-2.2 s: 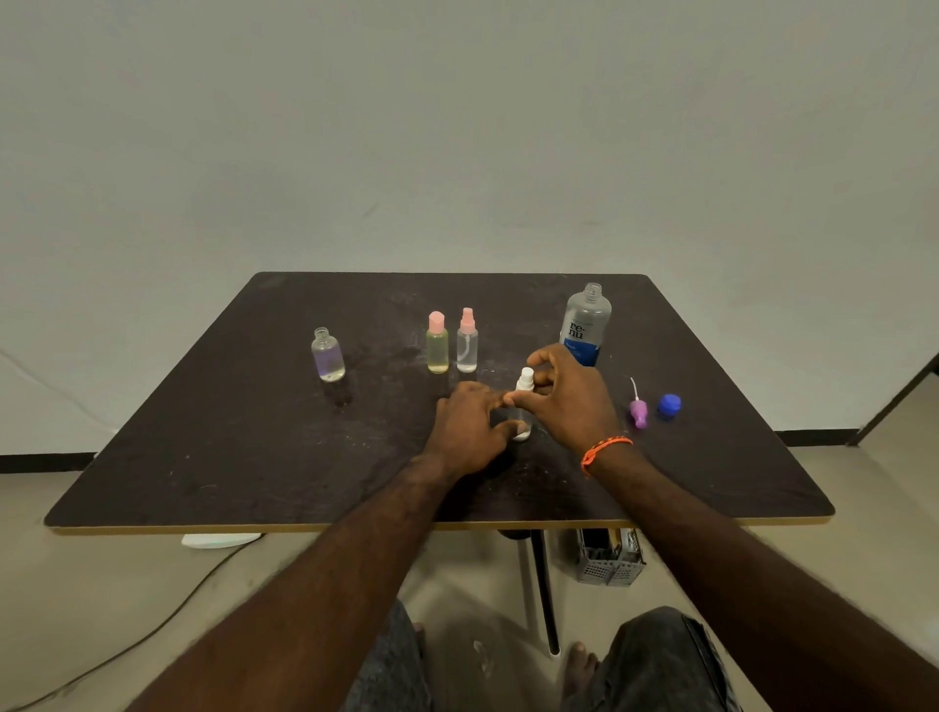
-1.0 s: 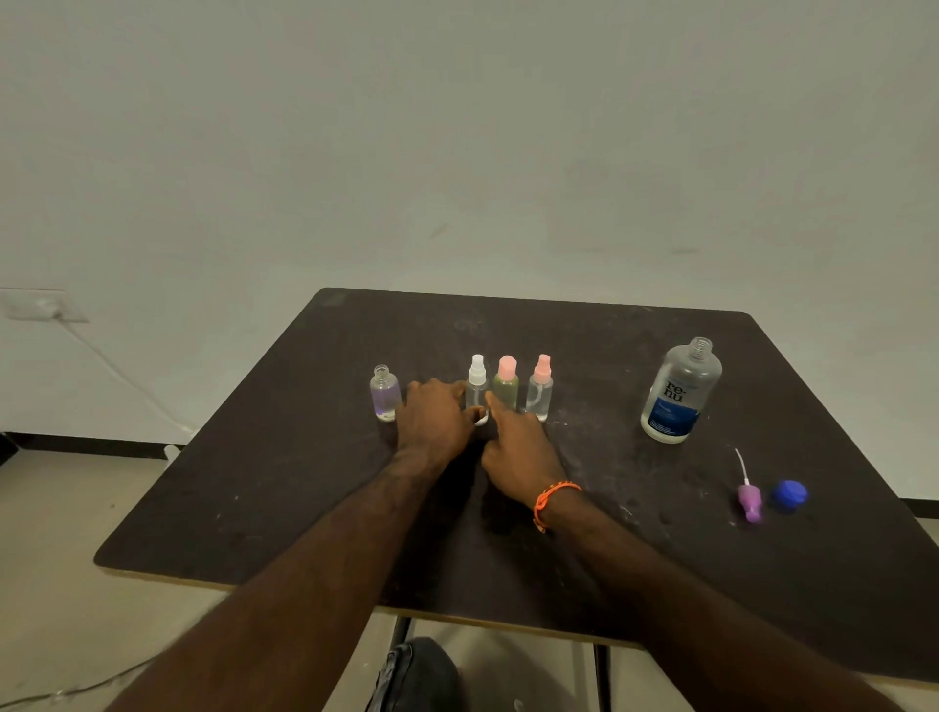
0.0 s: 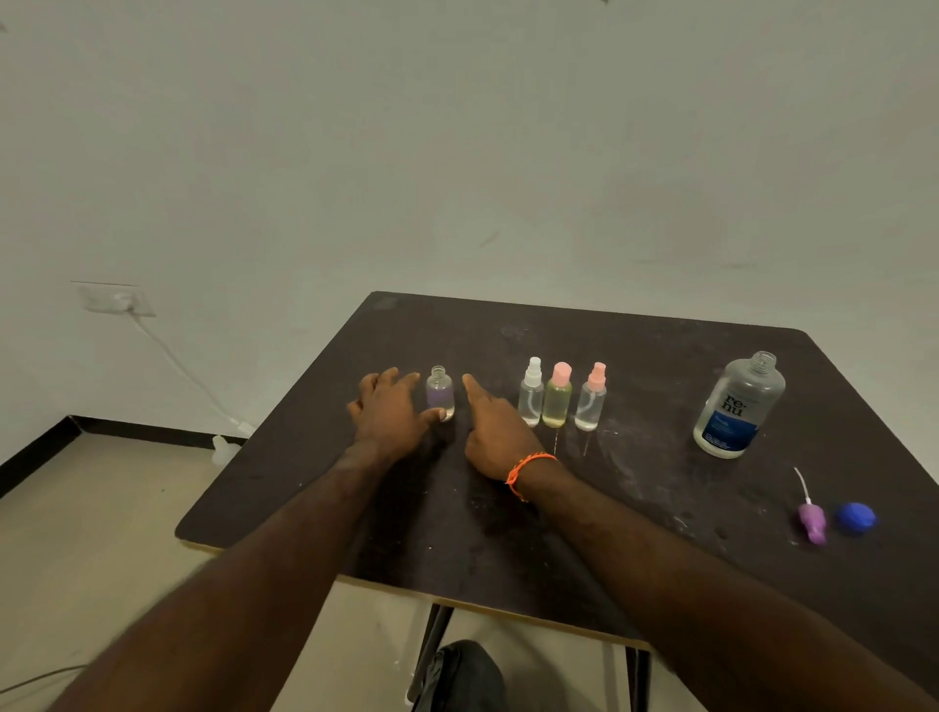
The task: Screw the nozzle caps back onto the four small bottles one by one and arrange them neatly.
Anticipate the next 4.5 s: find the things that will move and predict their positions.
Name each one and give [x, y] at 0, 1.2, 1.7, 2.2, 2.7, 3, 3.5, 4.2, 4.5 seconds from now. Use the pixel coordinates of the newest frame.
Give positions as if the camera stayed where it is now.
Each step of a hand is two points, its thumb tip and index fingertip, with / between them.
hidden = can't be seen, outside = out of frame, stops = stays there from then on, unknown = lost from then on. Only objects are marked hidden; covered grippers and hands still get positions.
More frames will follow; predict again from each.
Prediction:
small purple-tinted bottle: [440, 395] [645, 508] stops
purple spray nozzle with tube: [813, 521] [813, 521] [802, 513] [757, 441] [668, 466] [713, 410] [681, 457] [659, 470] [661, 469]
left hand: [442, 407]/[417, 372] [652, 521]/[629, 470] [655, 523]/[625, 483] [652, 523]/[630, 479] [653, 529]/[623, 498] [650, 525]/[631, 489] [648, 526]/[622, 482] [651, 521]/[638, 488] [652, 521]/[625, 488]
right hand: [479, 437]/[471, 376] [715, 507]/[711, 482] [800, 505]/[820, 511] [743, 450]/[731, 435] [651, 475]/[647, 463] [685, 419]/[695, 433] [662, 466]/[665, 466] [637, 490]/[647, 437] [631, 483]/[665, 425]

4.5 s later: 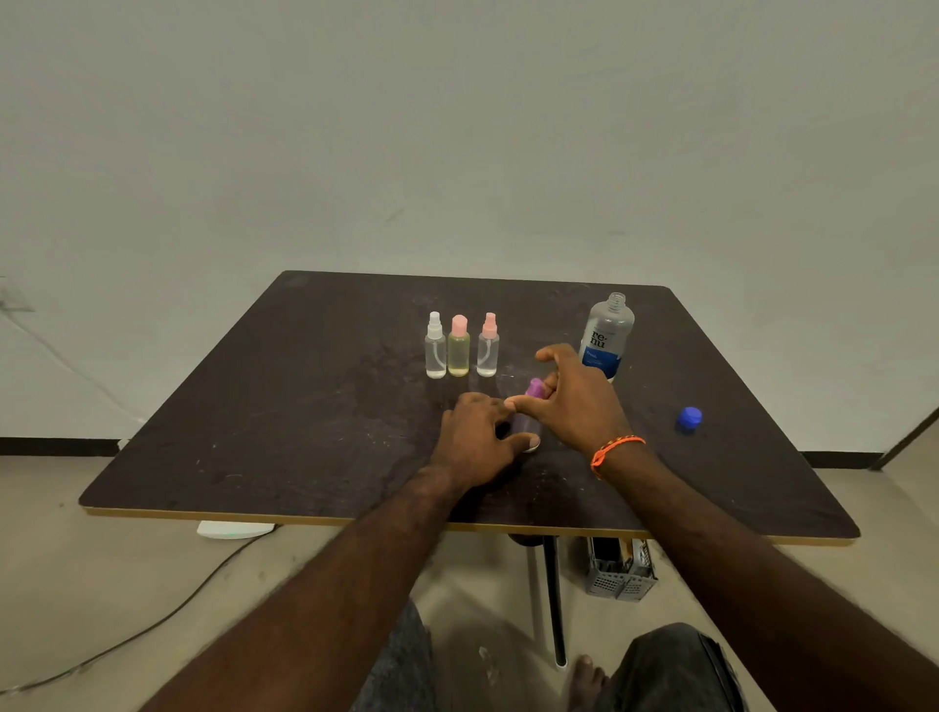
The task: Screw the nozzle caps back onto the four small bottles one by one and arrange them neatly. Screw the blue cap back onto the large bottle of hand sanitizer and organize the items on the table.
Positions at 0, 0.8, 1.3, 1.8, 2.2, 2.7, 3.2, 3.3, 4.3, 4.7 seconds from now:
small purple-tinted bottle: [527, 426] [527, 426] [527, 427] [526, 427] [526, 426] [499, 423] [408, 373] [406, 367] [405, 357] [405, 357]
purple spray nozzle with tube: [536, 389] [534, 391] [533, 391] [533, 392] [532, 391] [504, 389] [407, 344] [404, 337] [402, 325] [402, 325]
left hand: [534, 435]/[514, 414] [535, 437]/[521, 416] [534, 436]/[517, 409] [537, 437]/[517, 425] [536, 437]/[518, 423] [505, 437]/[487, 421] [415, 385]/[400, 383] [411, 377]/[397, 375] [534, 408]/[522, 334] [602, 376]/[569, 311]
right hand: [510, 401]/[537, 353] [522, 404]/[546, 353] [520, 406]/[545, 359] [535, 405]/[541, 377] [535, 405]/[536, 377] [501, 407]/[502, 396] [425, 390]/[420, 367] [424, 388]/[419, 365] [586, 381]/[598, 338] [598, 351]/[638, 312]

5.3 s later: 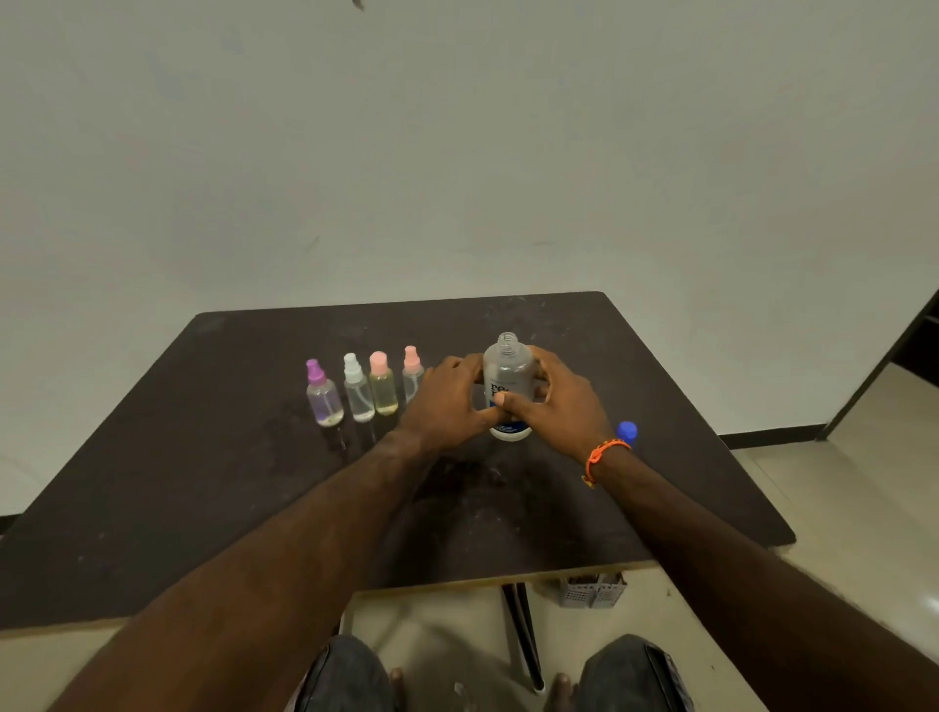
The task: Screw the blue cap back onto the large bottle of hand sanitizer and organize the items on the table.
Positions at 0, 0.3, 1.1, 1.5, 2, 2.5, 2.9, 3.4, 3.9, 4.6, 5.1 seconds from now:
large clear bottle with blue label: [509, 388] [470, 440] [463, 445] stops
blue bottle cap: [627, 432] [627, 432] [624, 425] [578, 406] [468, 390] stops
left hand: [512, 410]/[496, 373] [476, 464]/[461, 404] [480, 473]/[454, 414] [477, 473]/[453, 419] stops
right hand: [497, 402]/[517, 352] [456, 455]/[484, 397] [616, 435]/[622, 411] [565, 417]/[576, 399] [460, 398]/[463, 373] [435, 399]/[482, 396] [452, 397]/[455, 374] [457, 404]/[442, 370] [449, 410]/[447, 353] [465, 399]/[446, 368] [442, 414]/[455, 365]

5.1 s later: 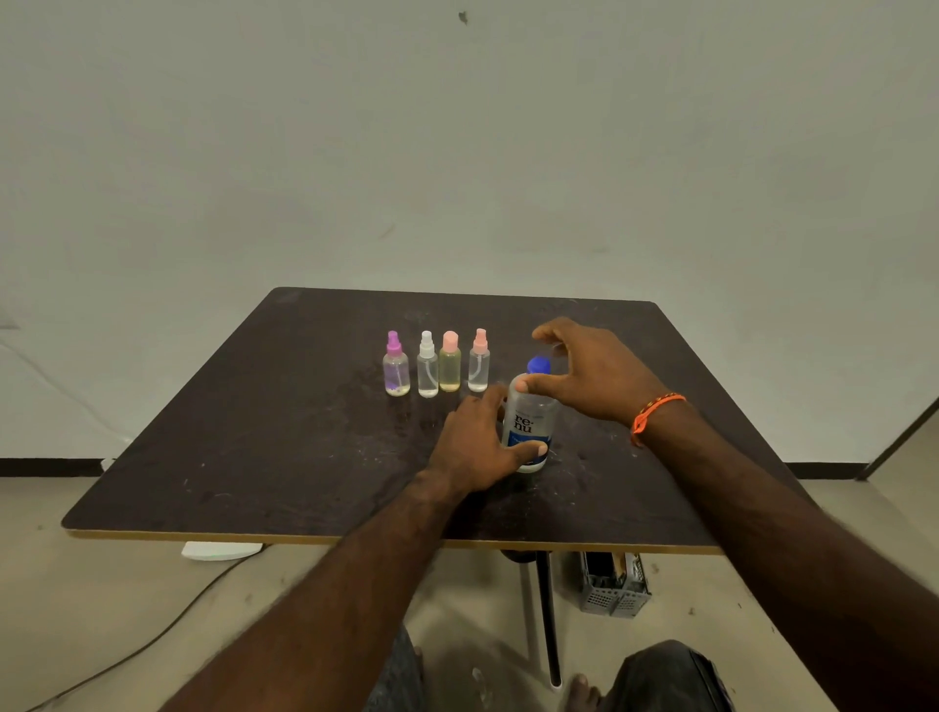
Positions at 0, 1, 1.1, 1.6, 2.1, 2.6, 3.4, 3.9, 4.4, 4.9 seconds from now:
large clear bottle with blue label: [530, 420] [529, 421] [530, 420] [530, 419] [530, 419] [531, 419] [530, 419] [569, 394] [629, 394] [630, 395]
blue bottle cap: [540, 366] [538, 368] [537, 366] [539, 368] [538, 367] [539, 365] [538, 368] [578, 343] [644, 347] [648, 347]
left hand: [542, 444]/[513, 395] [541, 444]/[513, 396] [541, 445]/[513, 397] [541, 444]/[512, 396] [540, 445]/[512, 398] [541, 444]/[512, 396] [540, 450]/[511, 403] [581, 428]/[550, 387] [636, 426]/[606, 396] [576, 427]/[549, 381]
right hand: [522, 382]/[534, 342] [535, 371]/[535, 353] [532, 378]/[543, 357] [538, 371]/[531, 357] [537, 374]/[526, 351] [520, 380]/[534, 355] [529, 435]/[545, 393] [570, 406]/[588, 365] [626, 407]/[645, 372] [617, 405]/[642, 381]

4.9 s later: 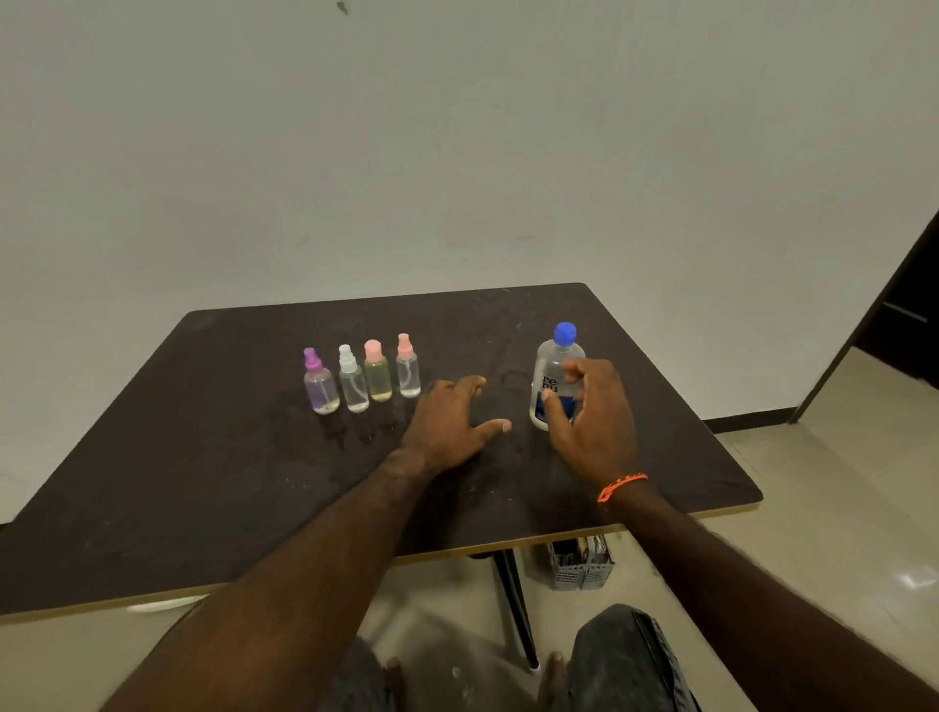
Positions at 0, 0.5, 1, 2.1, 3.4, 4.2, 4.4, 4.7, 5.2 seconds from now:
small clear spray bottle with white nozzle: [354, 380] [354, 380] [354, 380] [349, 377] [311, 307] stops
small purple-tinted bottle: [321, 391] [321, 391] [321, 391] [327, 391] [293, 317] stops
purple spray nozzle with tube: [311, 358] [311, 358] [311, 358] [320, 361] [286, 292] stops
small yellowish bottle with pink cap: [377, 371] [377, 371] [377, 371] [373, 375] [330, 308] stops
small clear spray bottle with pink nozzle: [408, 367] [408, 367] [408, 367] [403, 374] [351, 307] stops
left hand: [507, 423]/[478, 379] [355, 448]/[333, 411] [355, 410]/[298, 366] [352, 395]/[346, 377] [314, 325]/[313, 309] [327, 357]/[280, 327] [347, 392]/[306, 337] [380, 439]/[358, 363] [452, 441]/[420, 358]
right hand: [539, 397]/[560, 370] [387, 454]/[390, 403] [393, 402]/[425, 335] [380, 389]/[377, 356] [332, 316]/[331, 299] [354, 343]/[378, 300] [369, 369]/[379, 314] [408, 426]/[406, 360] [466, 418]/[458, 362]

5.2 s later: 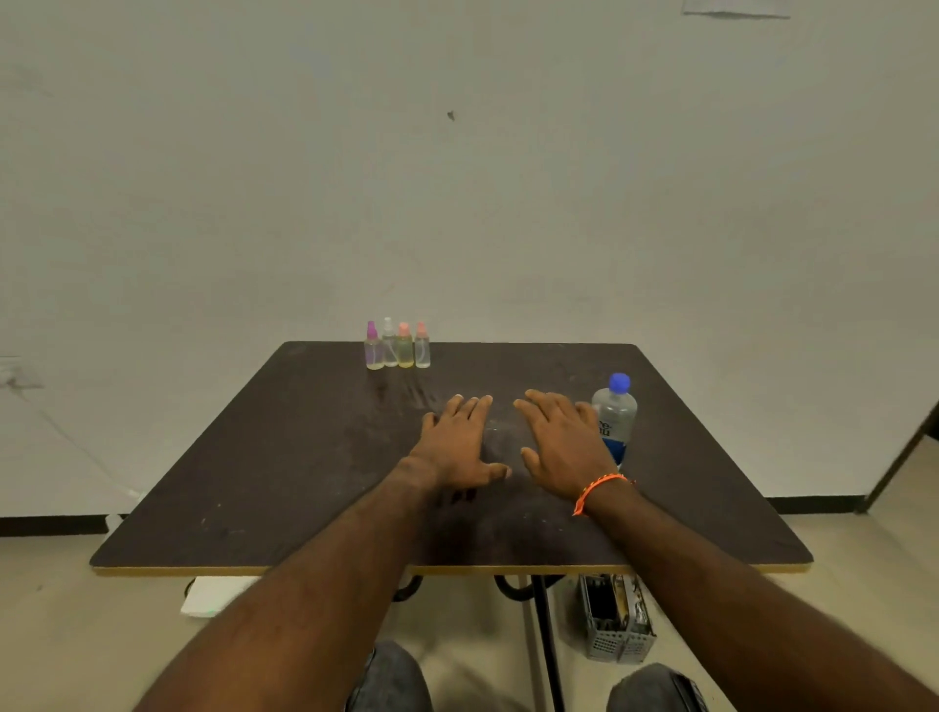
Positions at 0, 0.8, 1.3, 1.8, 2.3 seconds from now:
large clear bottle with blue label: [612, 424] [612, 424] [607, 417] [607, 343] [600, 344]
blue bottle cap: [619, 383] [619, 383] [613, 370] [615, 301] [605, 310]
left hand: [512, 467]/[488, 393] [602, 465]/[588, 382] [606, 425]/[597, 382] [605, 346]/[596, 310] [598, 344]/[591, 319]
right hand: [526, 447]/[522, 397] [615, 456]/[644, 394] [606, 432]/[634, 374] [605, 350]/[620, 311] [606, 340]/[615, 318]

